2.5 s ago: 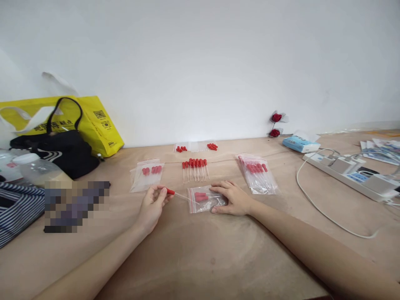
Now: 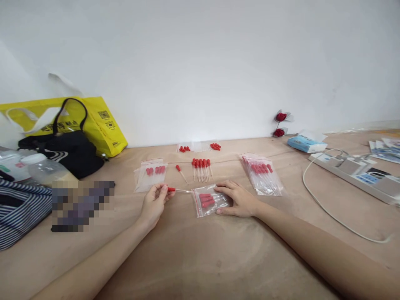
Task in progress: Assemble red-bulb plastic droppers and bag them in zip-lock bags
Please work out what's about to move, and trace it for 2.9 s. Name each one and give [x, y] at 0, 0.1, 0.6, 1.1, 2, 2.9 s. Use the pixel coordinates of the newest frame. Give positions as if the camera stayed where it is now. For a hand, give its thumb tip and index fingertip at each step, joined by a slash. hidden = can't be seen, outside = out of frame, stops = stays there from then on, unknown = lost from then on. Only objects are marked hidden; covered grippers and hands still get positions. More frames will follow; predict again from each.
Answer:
red-bulb plastic dropper: [177, 190] [183, 191] [199, 191] [211, 192] [211, 189] [208, 186]
red-bulb plastic dropper: [181, 173] [181, 173] [181, 173] [181, 173] [177, 172] [173, 192]
left hand: [170, 185]/[167, 187] [177, 189]/[173, 189] [195, 193]/[194, 189] [202, 190]/[196, 192] [169, 172]/[169, 174] [166, 195]/[168, 195]
right hand: [218, 216]/[213, 190] [218, 215]/[214, 189] [218, 215]/[214, 184] [217, 215]/[214, 186] [217, 212]/[215, 186] [211, 208]/[212, 185]

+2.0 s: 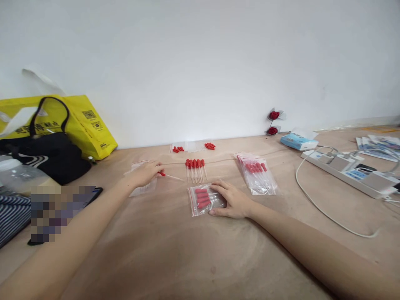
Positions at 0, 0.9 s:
red-bulb plastic dropper: [169, 176] [164, 198]
left hand: [161, 174]/[162, 176] [158, 200]/[161, 199]

